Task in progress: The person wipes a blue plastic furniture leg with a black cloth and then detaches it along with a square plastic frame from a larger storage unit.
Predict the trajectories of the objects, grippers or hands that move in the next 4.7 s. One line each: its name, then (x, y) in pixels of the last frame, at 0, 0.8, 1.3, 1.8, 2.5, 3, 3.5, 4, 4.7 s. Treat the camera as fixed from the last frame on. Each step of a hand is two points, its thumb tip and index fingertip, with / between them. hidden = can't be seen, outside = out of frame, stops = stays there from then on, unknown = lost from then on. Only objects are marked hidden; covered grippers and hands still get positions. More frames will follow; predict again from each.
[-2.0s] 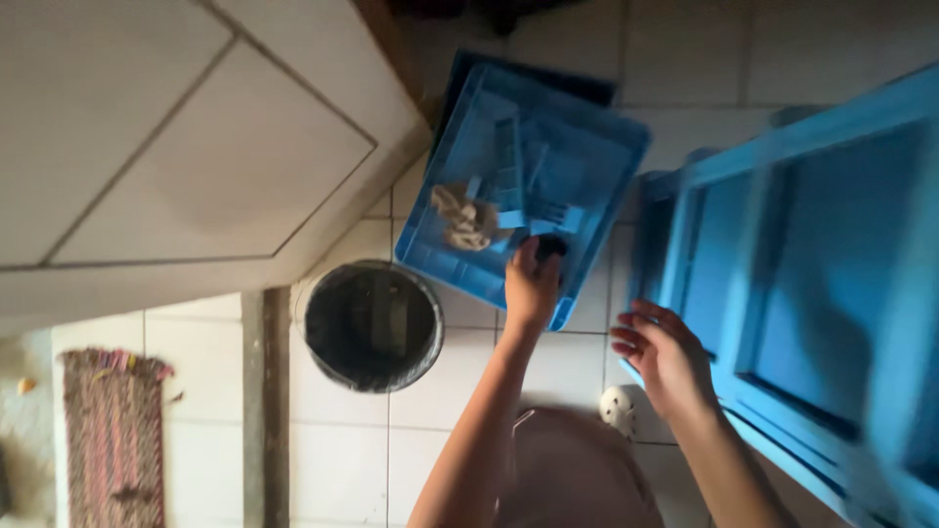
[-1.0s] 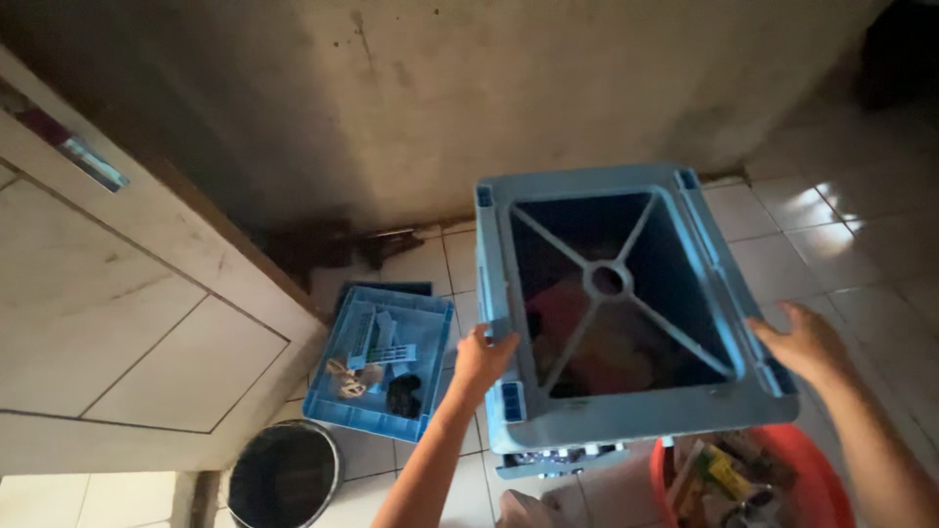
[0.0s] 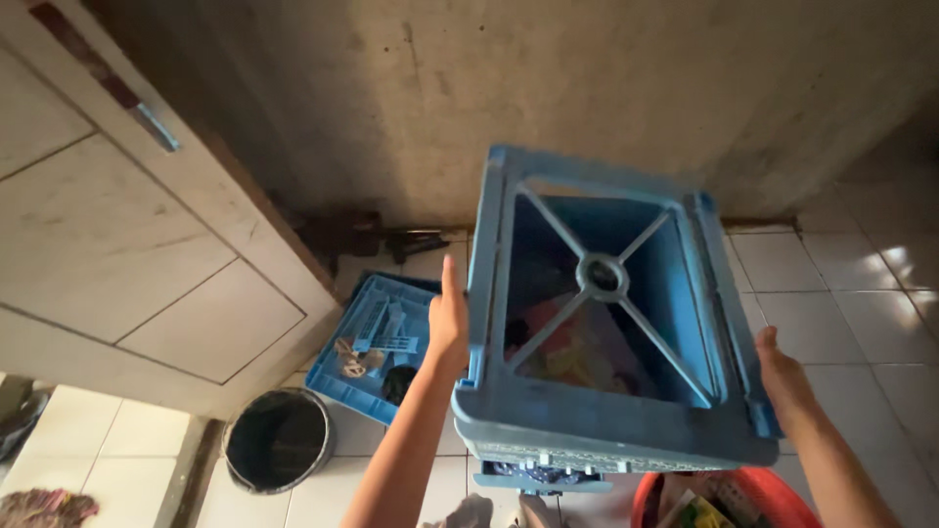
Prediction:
blue square plastic frame with cross braces: (602, 276) (430, 295) (147, 479) outside outside outside outside outside outside
left hand: (447, 264)/(474, 302) (227, 390)/(315, 373) outside outside outside outside outside outside outside
right hand: (775, 329)/(759, 356) (621, 284)/(584, 308) (299, 388)/(310, 417) (36, 461)/(60, 484) outside outside outside outside outside

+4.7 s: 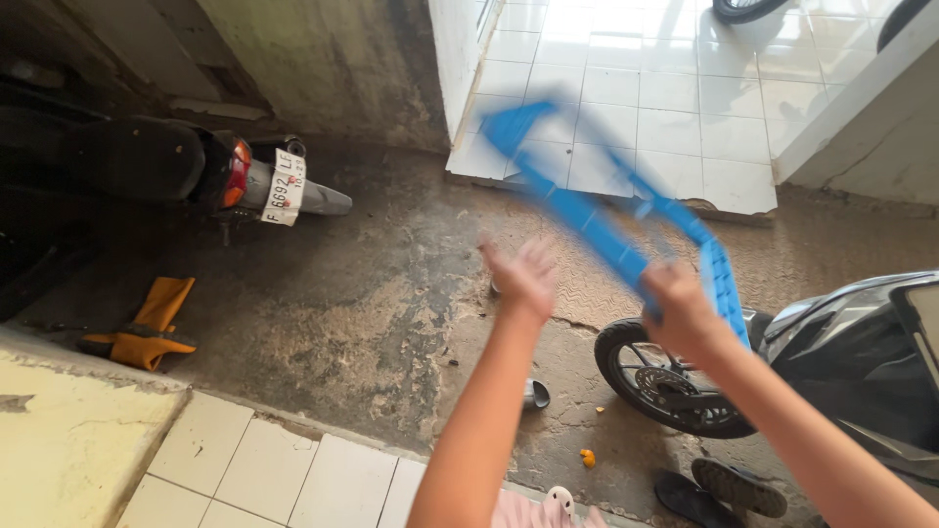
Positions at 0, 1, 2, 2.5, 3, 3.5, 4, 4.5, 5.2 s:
blue square plastic frame with cross braces: (616, 227) (652, 158) (567, 279) (557, 298) (538, 283) (537, 280) (535, 287) (534, 300) (532, 312)
left hand: (476, 244)/(535, 246) (426, 248)/(478, 252) (398, 324)/(418, 340) (394, 324)/(461, 336) (400, 312)/(454, 327) (395, 313)/(448, 323) (408, 312)/(454, 329) (423, 320)/(463, 345) (420, 334)/(458, 353)
right hand: (650, 305)/(649, 279) (666, 288)/(678, 262) (723, 329)/(692, 295) (718, 335)/(679, 309) (633, 330)/(636, 298) (514, 433)/(506, 422) (520, 420)/(498, 376) (490, 442)/(488, 416) (487, 451)/(489, 400)

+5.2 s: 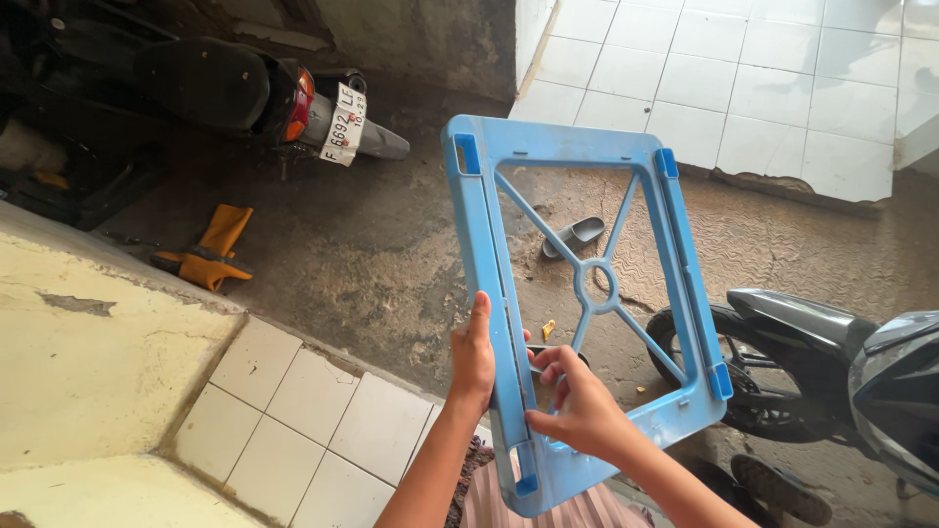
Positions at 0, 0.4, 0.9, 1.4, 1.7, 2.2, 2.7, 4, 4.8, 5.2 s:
blue square plastic frame with cross braces: (596, 286) (585, 284) (586, 290) (581, 288) (573, 284) (572, 284) (577, 294) (559, 292) (569, 295) (578, 292)
left hand: (477, 294)/(512, 318) (472, 294)/(507, 322) (472, 299)/(507, 329) (468, 298)/(502, 327) (461, 296)/(496, 319) (463, 293)/(496, 310) (470, 298)/(498, 334) (463, 293)/(494, 323) (470, 291)/(500, 322) (475, 286)/(505, 314)
right hand: (531, 418)/(539, 369) (540, 365)/(557, 324) (534, 333)/(552, 301) (522, 319)/(540, 290) (507, 371)/(512, 309) (500, 359)/(507, 292) (501, 350)/(511, 263) (513, 296)/(533, 267) (509, 292)/(533, 261) (501, 307)/(525, 273)

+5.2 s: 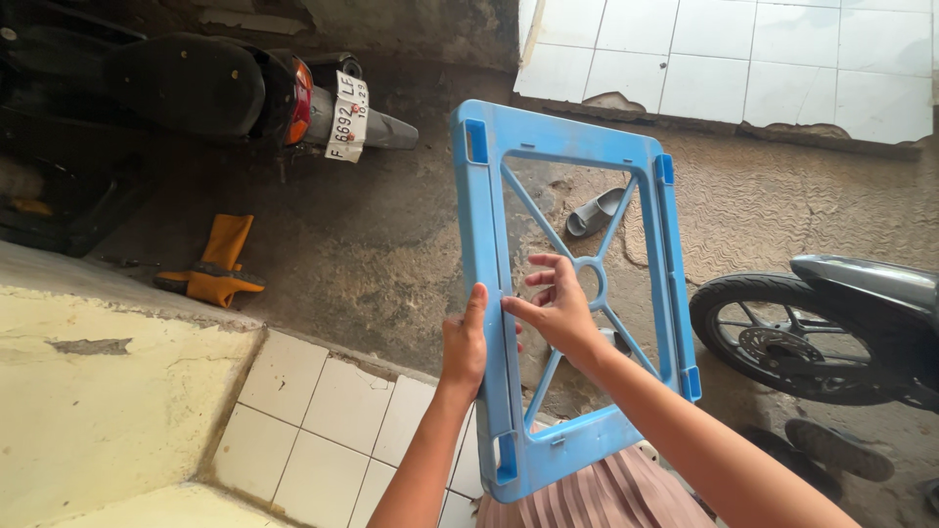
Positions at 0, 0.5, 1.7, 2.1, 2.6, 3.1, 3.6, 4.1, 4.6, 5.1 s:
blue square plastic frame with cross braces: (585, 283) (573, 282) (570, 274) (599, 250) (613, 252) (635, 278) (599, 243) (607, 209) (810, 171) (809, 214)
left hand: (477, 286)/(510, 310) (478, 280)/(505, 311) (564, 274)/(530, 308) (575, 250)/(550, 297) (587, 249)/(563, 296) (522, 273)/(544, 304) (438, 293)/(500, 300) (458, 298)/(518, 296) (506, 270)/(525, 285) (535, 202)/(574, 211)
right hand: (505, 303)/(527, 264) (576, 290)/(546, 243) (599, 258)/(556, 215) (587, 269)/(593, 247) (599, 252)/(604, 243) (675, 228)/(677, 233) (827, 298)/(871, 280) (924, 370)/(768, 296) (856, 236)/(890, 218) (794, 238)/(805, 204)

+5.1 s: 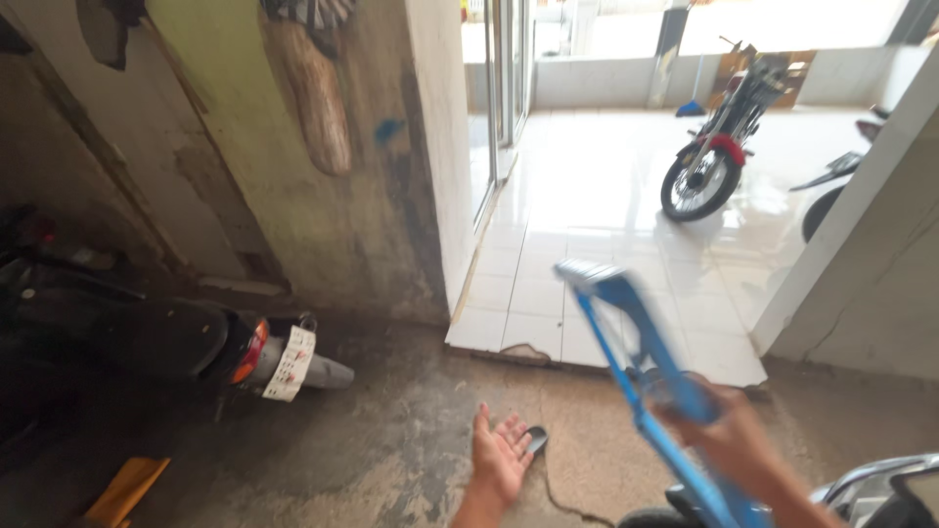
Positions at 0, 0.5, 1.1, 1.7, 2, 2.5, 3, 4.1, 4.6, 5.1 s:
blue square plastic frame with cross braces: (656, 393) (656, 379) (601, 425) (596, 446) (605, 438) (619, 477) (578, 478) outside outside outside
left hand: (482, 408)/(516, 416) (494, 392)/(533, 402) (511, 391)/(516, 393) (496, 388)/(495, 385) (481, 409)/(433, 393) (472, 422)/(463, 438) (477, 464)/(475, 468) outside outside outside
right hand: (650, 410)/(655, 388) (671, 399)/(667, 385) (791, 486)/(725, 424) (799, 506)/(723, 442) (817, 507)/(745, 440) (799, 492)/(743, 452) (741, 406)/(734, 427) outside outside unknown

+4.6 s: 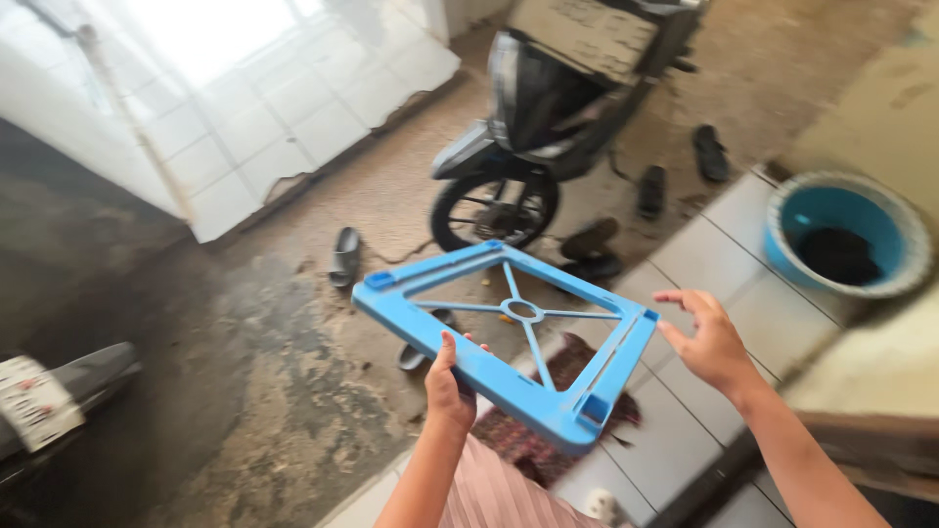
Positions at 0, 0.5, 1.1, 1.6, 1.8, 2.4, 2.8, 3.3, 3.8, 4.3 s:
blue square plastic frame with cross braces: (521, 311) (659, 404) (664, 459) outside outside outside outside outside outside outside
left hand: (443, 333)/(463, 335) (592, 401)/(601, 407) (655, 438)/(662, 440) outside outside outside outside outside outside outside
right hand: (661, 326)/(658, 298) (842, 496)/(824, 481) outside outside outside outside outside outside outside outside

